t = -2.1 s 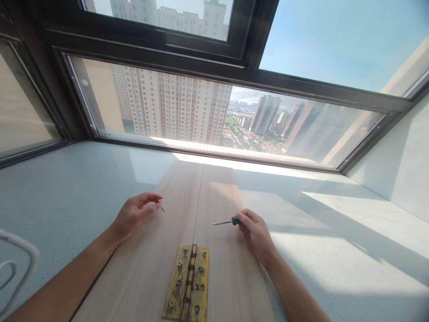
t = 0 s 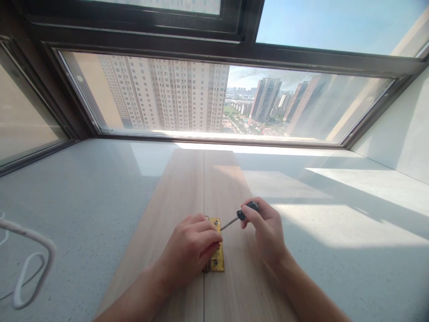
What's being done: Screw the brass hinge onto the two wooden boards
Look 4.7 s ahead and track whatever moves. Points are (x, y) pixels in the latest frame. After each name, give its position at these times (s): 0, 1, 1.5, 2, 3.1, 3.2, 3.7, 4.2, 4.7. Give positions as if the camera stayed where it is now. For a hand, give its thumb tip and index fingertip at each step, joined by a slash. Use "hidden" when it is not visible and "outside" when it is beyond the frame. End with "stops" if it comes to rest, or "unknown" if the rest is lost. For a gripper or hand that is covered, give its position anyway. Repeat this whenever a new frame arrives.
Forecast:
black-handled screwdriver: (239, 216) (235, 227) (237, 228) (231, 233) (233, 233) (257, 222) (258, 227) (254, 231) (253, 233)
left hand: (220, 240)/(222, 244) (217, 241)/(218, 241) (219, 240)/(220, 243) (230, 243)/(226, 240) (220, 237)/(224, 235) (217, 235)/(223, 233) (234, 274)/(231, 261) (233, 269)/(228, 264) (234, 286)/(231, 279)
right hand: (243, 205)/(244, 213) (240, 217)/(239, 220) (239, 221)/(240, 225) (222, 235)/(235, 238) (244, 215)/(229, 212) (265, 197)/(251, 205) (251, 195)/(252, 215) (245, 199)/(248, 221) (244, 201)/(246, 223)

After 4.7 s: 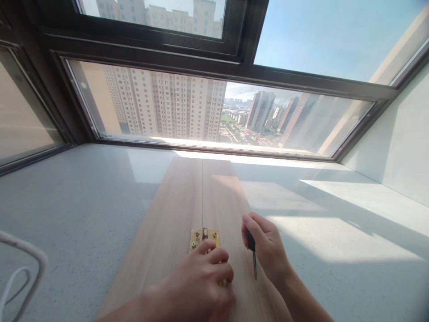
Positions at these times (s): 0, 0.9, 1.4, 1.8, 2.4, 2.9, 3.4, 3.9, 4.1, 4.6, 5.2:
left hand: (233, 305)/(230, 297) (213, 248)/(218, 249) (216, 258)/(218, 259) stops

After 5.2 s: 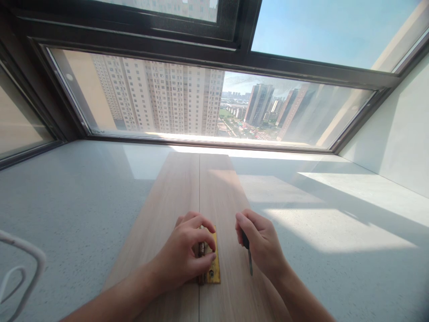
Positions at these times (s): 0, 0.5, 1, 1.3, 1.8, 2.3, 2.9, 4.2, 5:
black-handled screwdriver: (247, 246) (247, 246) (248, 247) (248, 244) (225, 212) (219, 224) (217, 231) (214, 235) (216, 237)
left hand: (213, 253)/(213, 254) (214, 251)/(215, 253) (214, 251)/(216, 253) (214, 252)/(216, 253) (215, 255)/(217, 253) (214, 256)/(217, 253) (212, 254)/(215, 254) (220, 246)/(218, 256) (221, 245)/(219, 254)
right hand: (238, 213)/(240, 235) (237, 213)/(239, 235) (237, 214)/(239, 236) (240, 208)/(240, 230) (222, 176)/(232, 204) (212, 196)/(227, 225) (209, 210)/(226, 240) (208, 251)/(214, 244) (221, 245)/(223, 245)

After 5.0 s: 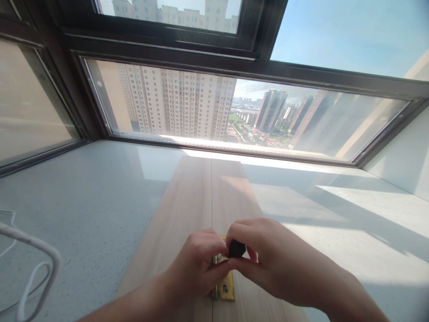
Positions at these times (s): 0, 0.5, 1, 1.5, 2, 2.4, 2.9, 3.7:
left hand: (239, 261)/(236, 269) (237, 264)/(237, 272) (238, 261)/(235, 272) (238, 262)/(232, 275) (237, 261)/(226, 276) (231, 264)/(236, 270) (228, 268)/(227, 271) (232, 268)/(233, 268)
right hand: (239, 260)/(242, 262) (238, 263)/(246, 263) (237, 263)/(247, 263) (235, 263)/(248, 262) (233, 259)/(248, 259) (241, 261)/(247, 262) (230, 259)/(231, 260) (228, 234)/(246, 259)

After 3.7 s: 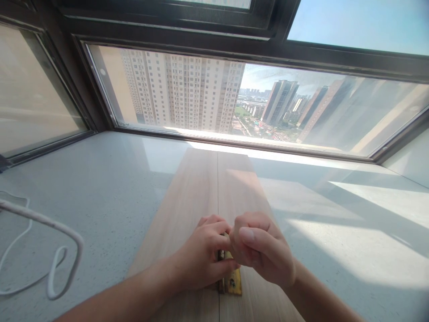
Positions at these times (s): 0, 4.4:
left hand: (241, 263)/(241, 264) (246, 253)/(243, 251)
right hand: (241, 232)/(260, 259) (307, 278)/(309, 286)

